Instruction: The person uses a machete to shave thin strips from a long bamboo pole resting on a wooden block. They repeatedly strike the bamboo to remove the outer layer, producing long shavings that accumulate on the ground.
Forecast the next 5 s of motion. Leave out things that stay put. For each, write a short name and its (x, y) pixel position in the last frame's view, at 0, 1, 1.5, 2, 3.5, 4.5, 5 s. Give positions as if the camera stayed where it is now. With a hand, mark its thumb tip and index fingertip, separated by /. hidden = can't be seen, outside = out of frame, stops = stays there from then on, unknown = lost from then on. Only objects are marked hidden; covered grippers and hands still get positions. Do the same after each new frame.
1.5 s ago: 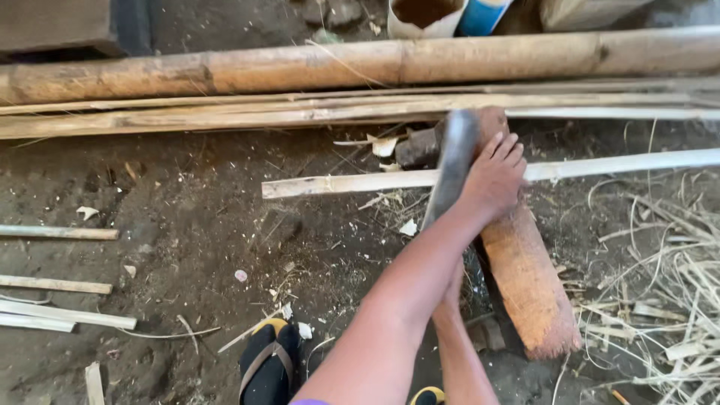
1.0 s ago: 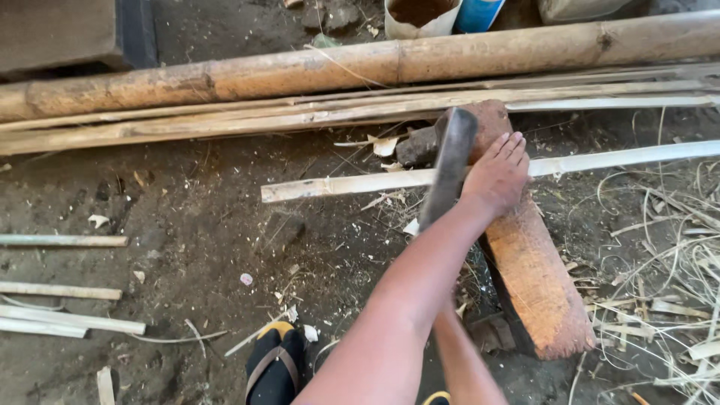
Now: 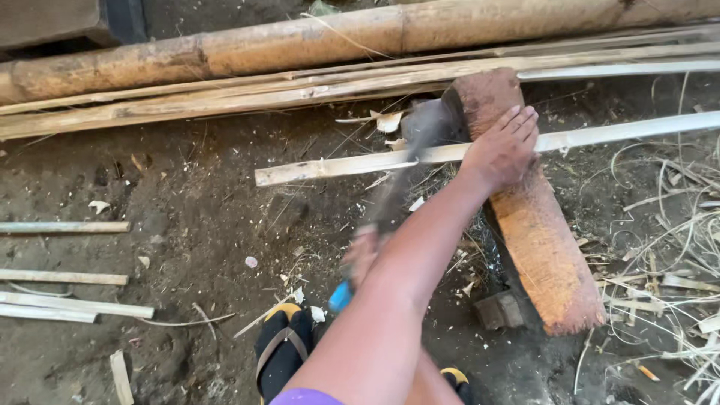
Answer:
machete with blue handle: (388, 202) (437, 168) (466, 159) (442, 171) (422, 197) (404, 192) (311, 211)
long pale bamboo strip: (544, 142) (550, 140) (555, 140) (553, 139) (569, 143) stops
left hand: (537, 155)/(535, 122) (530, 160)/(533, 133) (536, 165)/(537, 138) (540, 162)/(541, 138) (548, 145)/(552, 147) stops
right hand: (342, 236)/(350, 230) (417, 230)/(418, 231) (439, 223)/(439, 225) (401, 225)/(400, 232) (447, 245)/(446, 244) (382, 237)/(384, 240) (334, 250)/(340, 246)

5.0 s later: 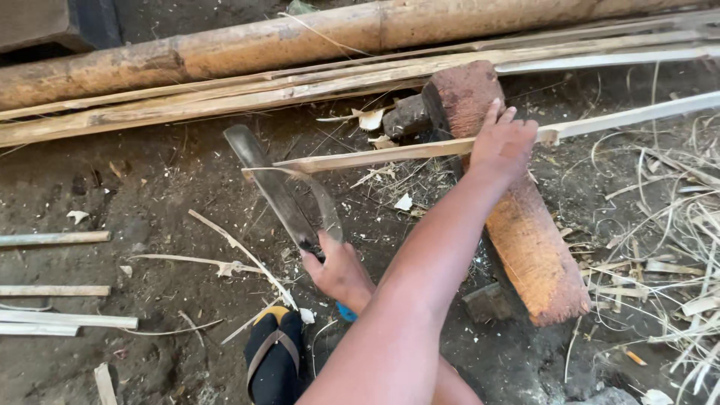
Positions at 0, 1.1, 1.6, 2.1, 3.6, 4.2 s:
machete with blue handle: (287, 211) (453, 172) (437, 174) (326, 205) (421, 171) (283, 211)
left hand: (523, 135)/(527, 134) (524, 149)/(528, 151) (528, 142)/(529, 149) (531, 141)/(533, 152) (526, 134)/(529, 140) (542, 129)/(546, 131)
right hand: (312, 250)/(319, 246) (434, 232)/(433, 232) (400, 238)/(400, 241) (332, 241)/(334, 245) (382, 237)/(382, 239) (302, 252)/(309, 251)

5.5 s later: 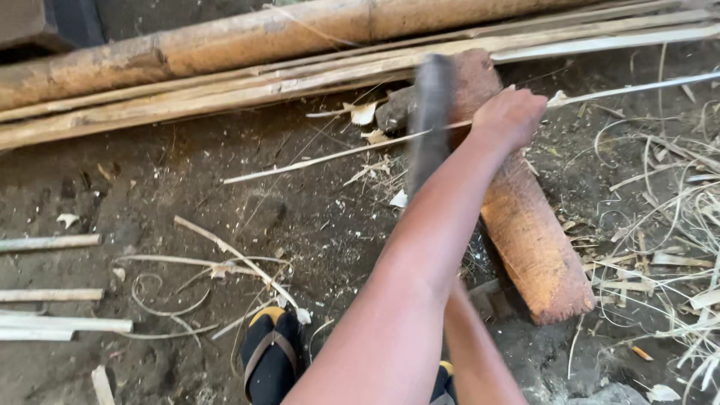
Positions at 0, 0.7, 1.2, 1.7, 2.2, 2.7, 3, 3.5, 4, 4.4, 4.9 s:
machete with blue handle: (428, 146) (319, 192) (206, 224) (451, 206) (534, 281) (463, 296) (478, 287) (405, 304) (521, 276) (538, 265) (427, 297)
long pale bamboo strip: (554, 102) (554, 105) (556, 104) (564, 120) (667, 196) (646, 221) (657, 216) (623, 225) (566, 235) (550, 224) (556, 234)
left hand: (526, 115)/(532, 122) (530, 117)/(538, 126) (533, 117)/(542, 126) (493, 90)/(511, 63) (369, 247)/(356, 240) (371, 268)/(361, 262) (354, 269)/(345, 265) (321, 282)/(313, 279) (291, 295)/(279, 295) (275, 289)/(266, 286) (336, 283)/(324, 277)
right hand: (397, 214)/(397, 213) (305, 236)/(308, 242) (254, 260)/(265, 258) (441, 254)/(459, 245) (529, 382)/(566, 366) (479, 354)/(504, 353) (475, 352)/(501, 350) (458, 362)/(482, 351) (509, 343)/(534, 345) (508, 339)/(537, 340) (488, 340)/(512, 330)

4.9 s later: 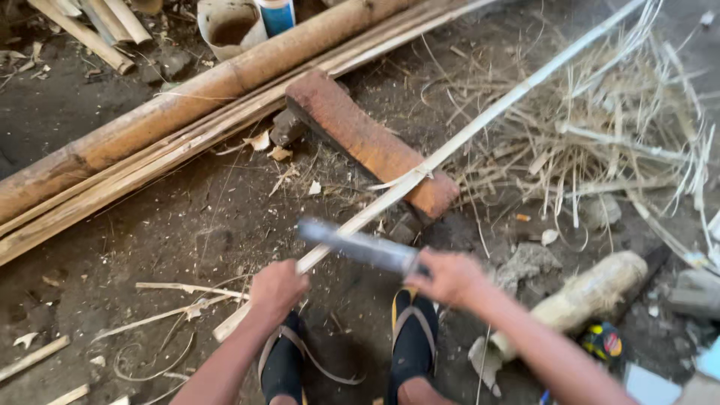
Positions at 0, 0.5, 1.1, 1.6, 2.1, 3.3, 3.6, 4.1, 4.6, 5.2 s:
machete with blue handle: (369, 250) (426, 191) (424, 184) (422, 188) (408, 194) (384, 216) (414, 189) (410, 192) (455, 179) (357, 256)
long pale bamboo strip: (428, 166) (407, 186) (397, 182) (384, 196) (378, 193) (386, 191) (375, 197) (379, 194) (374, 204) (369, 206)
left hand: (300, 278)/(289, 280) (264, 307)/(256, 306) (274, 286)/(258, 285) (268, 293)/(259, 294) (291, 280)/(275, 274) (261, 303)/(254, 299) (231, 327)/(224, 311) (259, 292)/(253, 281) (267, 292)/(272, 286) (271, 285)/(259, 287)
right hand: (419, 253)/(435, 243) (436, 237)/(457, 233) (435, 224)/(452, 227) (426, 233)/(442, 233) (419, 238)/(438, 235) (403, 257)/(424, 250) (431, 233)/(447, 235) (424, 235)/(443, 234) (459, 217)/(472, 226) (398, 281)/(413, 260)

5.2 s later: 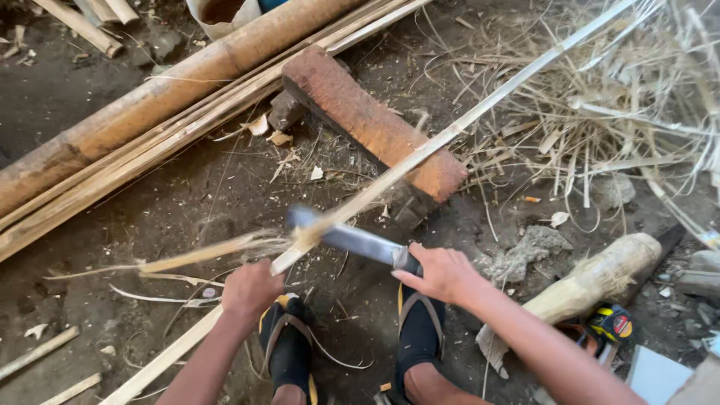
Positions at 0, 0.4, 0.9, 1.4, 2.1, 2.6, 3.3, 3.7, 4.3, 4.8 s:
machete with blue handle: (362, 242) (364, 235) (361, 235) (359, 247) (426, 179) (387, 214) (373, 208) (361, 227) (450, 164) (372, 220)
long pale bamboo strip: (374, 190) (375, 191) (370, 190) (359, 200) (365, 199) (370, 195) (355, 209) (369, 200) stops
left hand: (276, 273)/(264, 275) (265, 283)/(252, 286) (283, 267)/(271, 271) (258, 291)/(248, 292) (315, 249)/(305, 254) (298, 260)/(288, 268) (277, 270)/(266, 272) (281, 274)/(270, 276) (220, 306)/(214, 303) (305, 252)/(296, 255)
right hand: (405, 267)/(420, 245) (408, 256)/(425, 240) (392, 277)/(413, 264) (405, 274)/(421, 257) (434, 231)/(458, 228) (412, 255)/(433, 252) (389, 265)/(412, 262) (386, 269)/(407, 259) (455, 212)/(478, 214) (393, 262)/(417, 252)

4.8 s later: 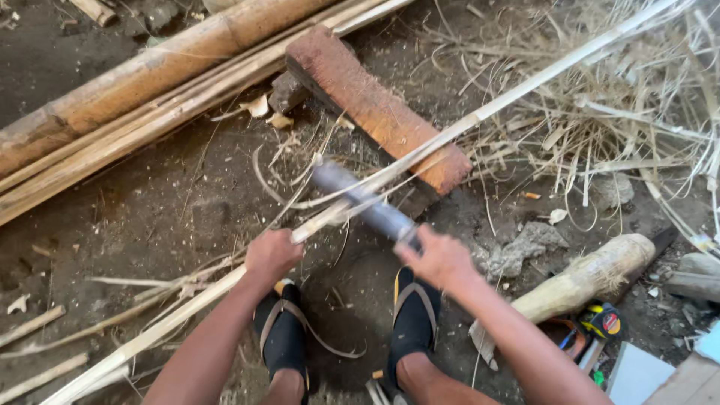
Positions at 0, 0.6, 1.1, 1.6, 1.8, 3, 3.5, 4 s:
machete with blue handle: (372, 209) (374, 208) (345, 241) (369, 202) (418, 170) (357, 240) (360, 243) (384, 215)
long pale bamboo strip: (366, 192) (361, 188) (350, 192) (367, 180) (352, 196) (370, 192) (388, 186) (375, 192)
left hand: (302, 239)/(292, 241) (267, 265)/(255, 265) (251, 274)/(240, 274) (313, 228)/(304, 224) (263, 261)/(257, 264) (274, 249)/(266, 250) (287, 248)/(284, 250) (289, 239)/(285, 245)
right hand: (393, 252)/(417, 243) (407, 246)/(426, 236) (391, 272)/(406, 251) (395, 243)/(418, 233) (430, 212)/(457, 215) (401, 272)/(418, 252) (410, 262)/(430, 246) (418, 247)/(440, 237)

